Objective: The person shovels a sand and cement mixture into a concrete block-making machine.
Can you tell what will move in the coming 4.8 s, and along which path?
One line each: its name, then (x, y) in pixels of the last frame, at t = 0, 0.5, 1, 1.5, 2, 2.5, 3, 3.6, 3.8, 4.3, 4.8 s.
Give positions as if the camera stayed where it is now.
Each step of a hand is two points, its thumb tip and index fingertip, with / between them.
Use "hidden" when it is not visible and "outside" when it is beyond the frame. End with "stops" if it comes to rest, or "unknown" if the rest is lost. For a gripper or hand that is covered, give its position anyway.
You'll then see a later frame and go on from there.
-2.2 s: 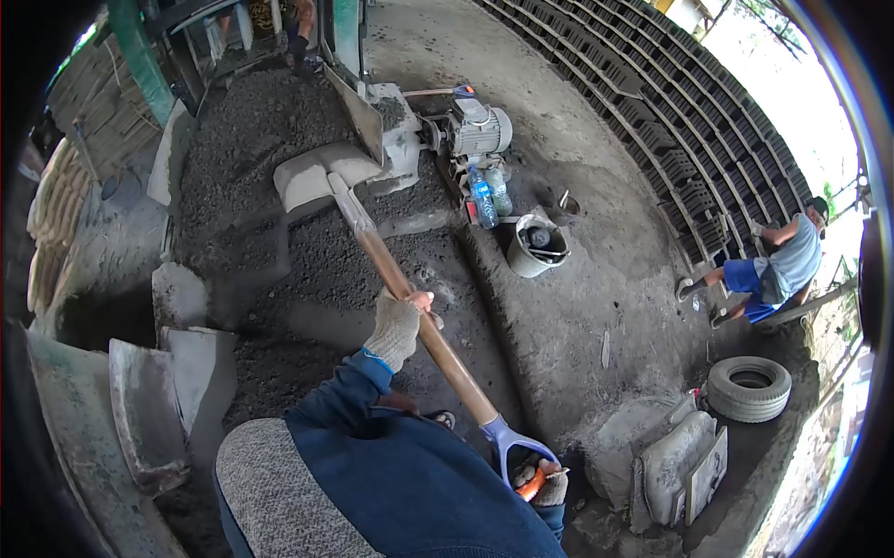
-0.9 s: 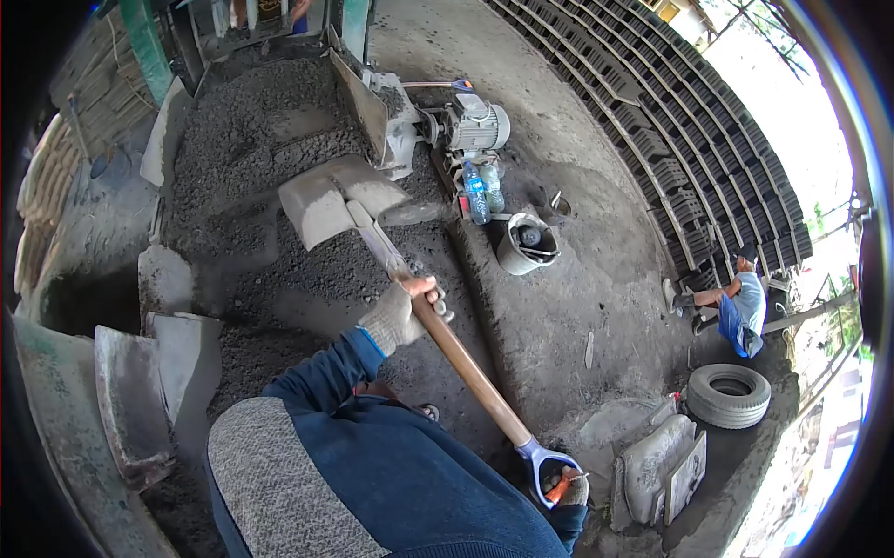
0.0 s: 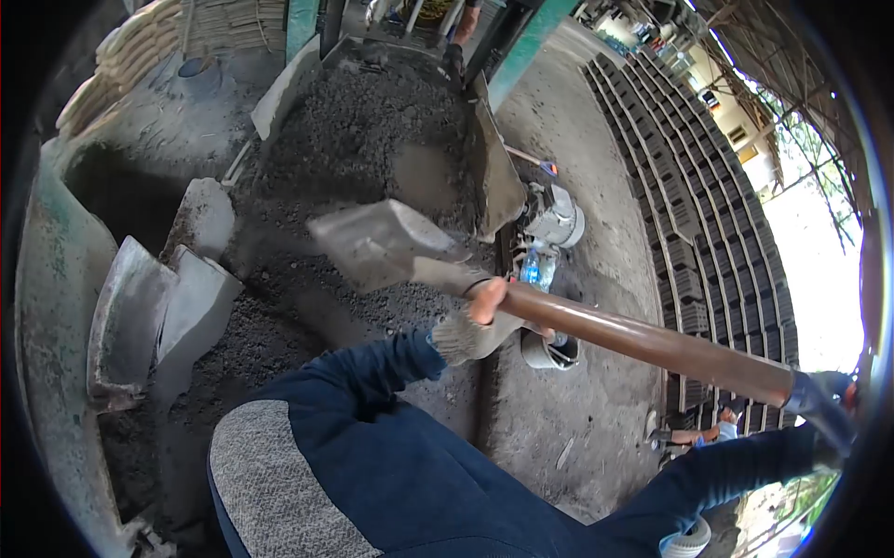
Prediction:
wooden shovel with purple handle: (538, 307) (457, 177) (416, 360) (427, 504) (416, 532) outside (439, 555) (373, 541) (366, 513) (299, 444) (333, 498)
left hand: (488, 269)/(544, 297) (417, 122)/(420, 136) (389, 329)/(397, 339) (389, 515)/(397, 516) (408, 551)/(414, 536) outside outside outside outside (333, 556)/(322, 551) outside

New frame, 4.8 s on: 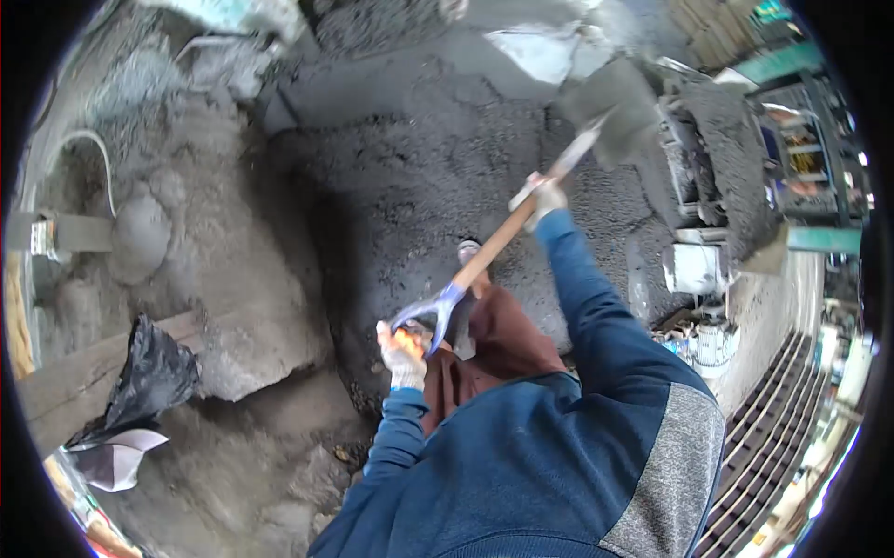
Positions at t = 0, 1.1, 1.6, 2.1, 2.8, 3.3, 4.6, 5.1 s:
wooden shovel with purple handle: (514, 225) (511, 251) (718, 115) (650, 203) (441, 355) (470, 298) (690, 215) (551, 238)
left hand: (383, 323)/(403, 326) (416, 367)/(444, 369) (674, 149)/(629, 141) (520, 310)/(519, 304) (417, 454)/(428, 449) (429, 405)/(440, 407) (538, 290)/(542, 273) (311, 375)/(358, 347)
right hand: (534, 175)/(532, 180) (504, 235)/(505, 235) (714, 95)/(713, 97) (668, 159)/(667, 167) (429, 339)/(430, 345) (463, 276)/(463, 283) (710, 199)/(707, 203) (576, 208)/(576, 218)

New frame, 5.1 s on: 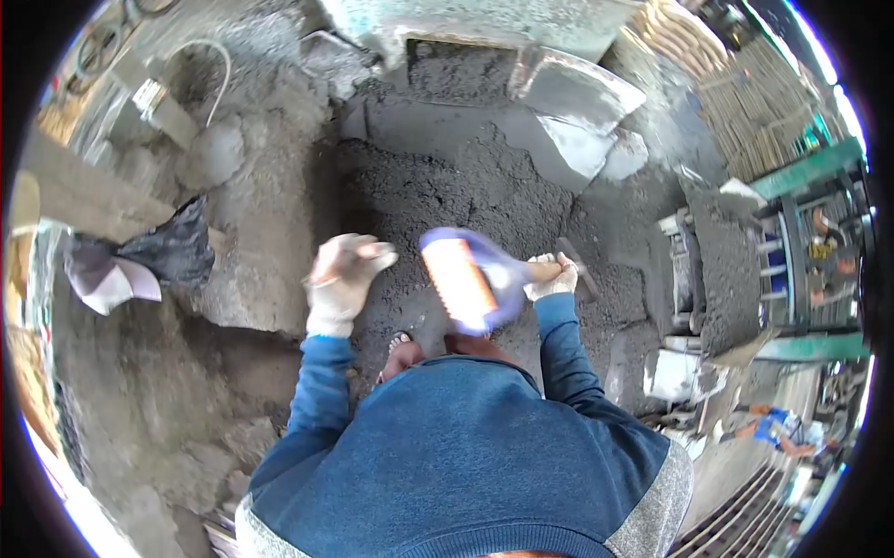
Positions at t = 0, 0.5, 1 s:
wooden shovel with purple handle: (531, 272) (508, 242) (472, 118)
left hand: (333, 248)/(369, 248) (472, 228)/(470, 232) (497, 114)/(494, 122)
right hand: (557, 253)/(555, 260) (676, 259)/(673, 233) (535, 117)/(537, 86)

